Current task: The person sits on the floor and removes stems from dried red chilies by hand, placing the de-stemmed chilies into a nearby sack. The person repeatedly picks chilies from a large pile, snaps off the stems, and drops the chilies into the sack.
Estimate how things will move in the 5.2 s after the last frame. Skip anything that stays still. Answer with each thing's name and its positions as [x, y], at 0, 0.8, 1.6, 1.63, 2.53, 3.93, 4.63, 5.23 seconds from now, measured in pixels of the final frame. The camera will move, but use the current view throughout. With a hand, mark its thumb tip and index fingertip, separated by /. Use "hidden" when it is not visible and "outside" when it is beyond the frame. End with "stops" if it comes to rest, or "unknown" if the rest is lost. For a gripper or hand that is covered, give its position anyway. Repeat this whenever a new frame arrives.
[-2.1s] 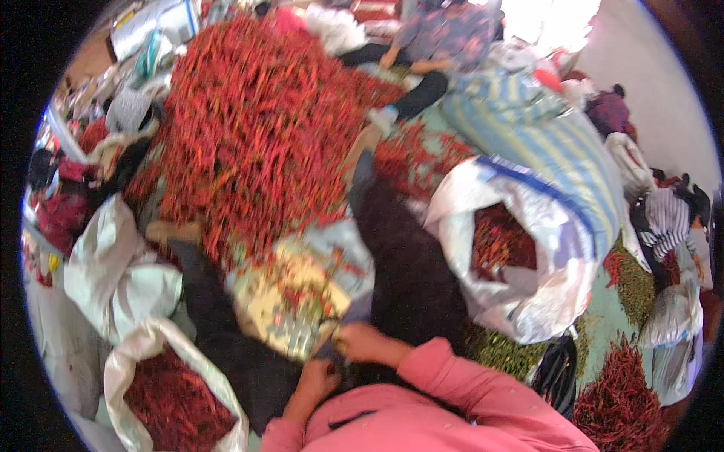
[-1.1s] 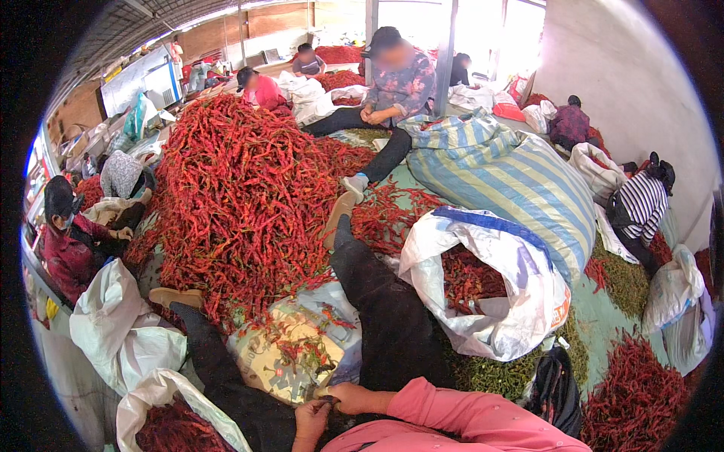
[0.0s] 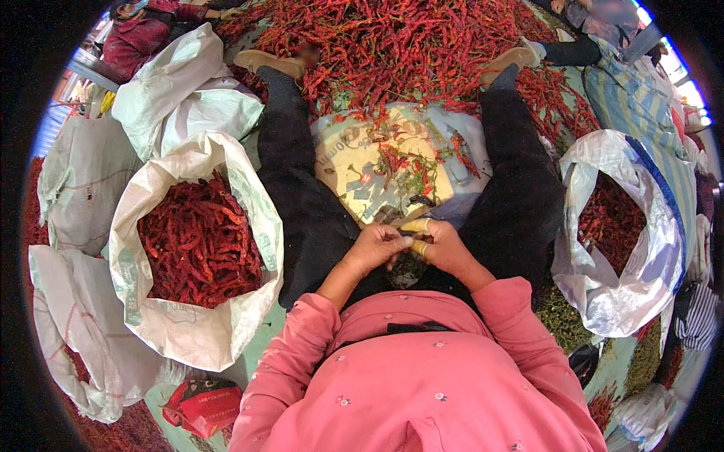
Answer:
small handful of dried red chilies: [393, 237] [349, 220] [378, 197] [378, 198] [368, 203] hidden [350, 203] [353, 212]
left hand: [409, 238]/[404, 249] [349, 210]/[351, 202] [397, 193]/[398, 191] [396, 192]/[397, 191] [374, 188]/[380, 180] [396, 210]/[392, 219] [354, 184]/[361, 188] [357, 194]/[361, 190]
right hand: [410, 243]/[403, 232] [414, 225]/[410, 222] [401, 202]/[404, 200] [400, 202]/[403, 199] [424, 195]/[421, 189] [405, 218]/[406, 213] [450, 207]/[449, 207] [425, 206]/[427, 203]

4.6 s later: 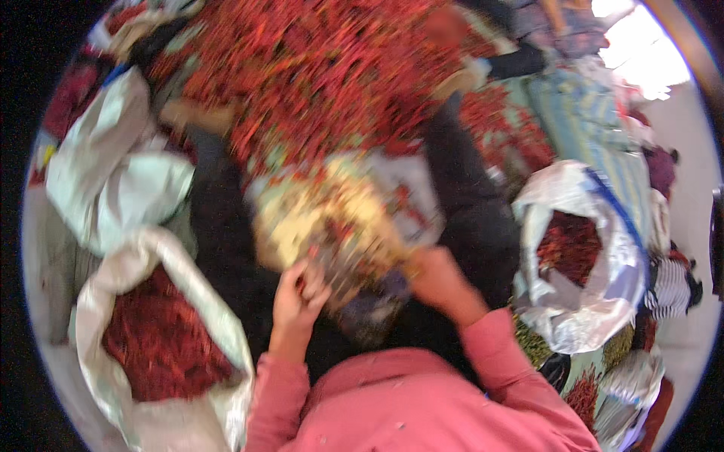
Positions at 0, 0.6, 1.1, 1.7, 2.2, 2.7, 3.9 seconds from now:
small handful of dried red chilies: [302, 285] [306, 288] [337, 285] [329, 284] [341, 292] hidden [323, 283]
left hand: [302, 262]/[310, 266] [306, 268]/[309, 263] [352, 273]/[356, 276] [345, 278]/[345, 278] [355, 287]/[349, 299] [361, 303]/[358, 308] [341, 272]/[345, 268]
right hand: [405, 267]/[404, 267] [378, 268]/[380, 264] [367, 267]/[363, 268] [352, 290]/[354, 298] [359, 296]/[360, 293] [373, 304]/[372, 301] [389, 307]/[375, 289]

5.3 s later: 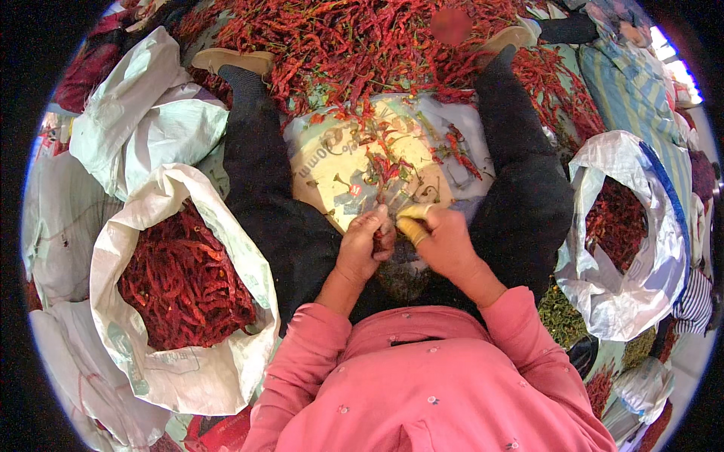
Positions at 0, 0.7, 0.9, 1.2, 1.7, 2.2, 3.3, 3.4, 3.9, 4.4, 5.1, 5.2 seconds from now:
small handful of dried red chilies: [379, 240] [384, 235] [386, 237] [377, 235] [382, 239] [396, 270] [346, 232] [345, 231] [358, 233] [383, 262] [359, 190] [369, 189]
left hand: [379, 204]/[383, 224] [394, 231]/[394, 220] [394, 234]/[396, 228] [389, 234]/[388, 232] [393, 240]/[391, 237] [408, 272]/[409, 278] [345, 213]/[360, 209] [345, 209]/[362, 204] [375, 217]/[384, 221] [392, 243]/[393, 253] [376, 184]/[368, 191] [375, 186]/[367, 186]
right hand: [404, 227]/[409, 220] [416, 239]/[417, 235] [411, 242]/[412, 235] [406, 242]/[409, 238] [407, 244]/[408, 242] [419, 273]/[419, 277] [397, 202]/[404, 198] [397, 208]/[405, 206] [385, 246]/[389, 251] [393, 230]/[398, 227] [407, 208]/[409, 201] [408, 214]/[408, 206]

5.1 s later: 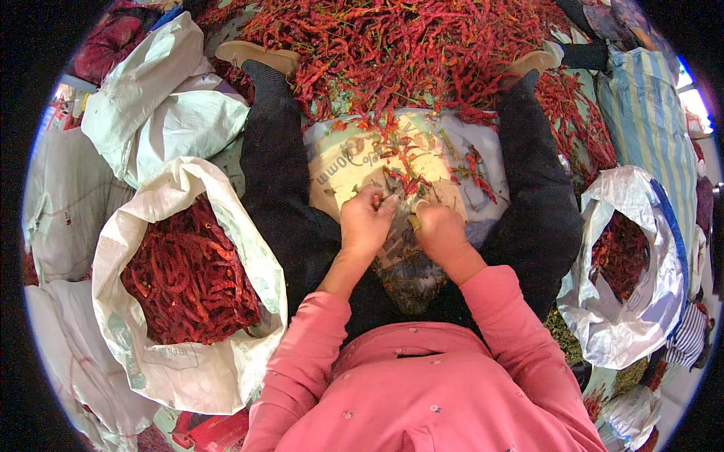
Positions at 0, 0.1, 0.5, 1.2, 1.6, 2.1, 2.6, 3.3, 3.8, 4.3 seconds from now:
small handful of dried red chilies: [376, 202] [384, 202] [378, 228] [399, 190] [409, 186] [397, 220] [376, 233] [386, 243] [377, 237] [387, 235]
left hand: [393, 198]/[384, 204] [391, 199]/[383, 199] [388, 212]/[392, 219] [407, 191]/[391, 186] [410, 189]/[396, 185] [409, 218]/[409, 222] [384, 220]/[388, 228] [392, 219]/[399, 232] [387, 219]/[394, 218] [399, 223]/[393, 221]
right hand: [421, 224]/[423, 217] [421, 230]/[422, 223] [419, 222]/[424, 214] [435, 188]/[436, 183] [436, 191]/[439, 186] [413, 223]/[415, 216] [428, 205]/[429, 197] [402, 233]/[405, 228] [425, 188]/[429, 184] [413, 243]/[413, 237]

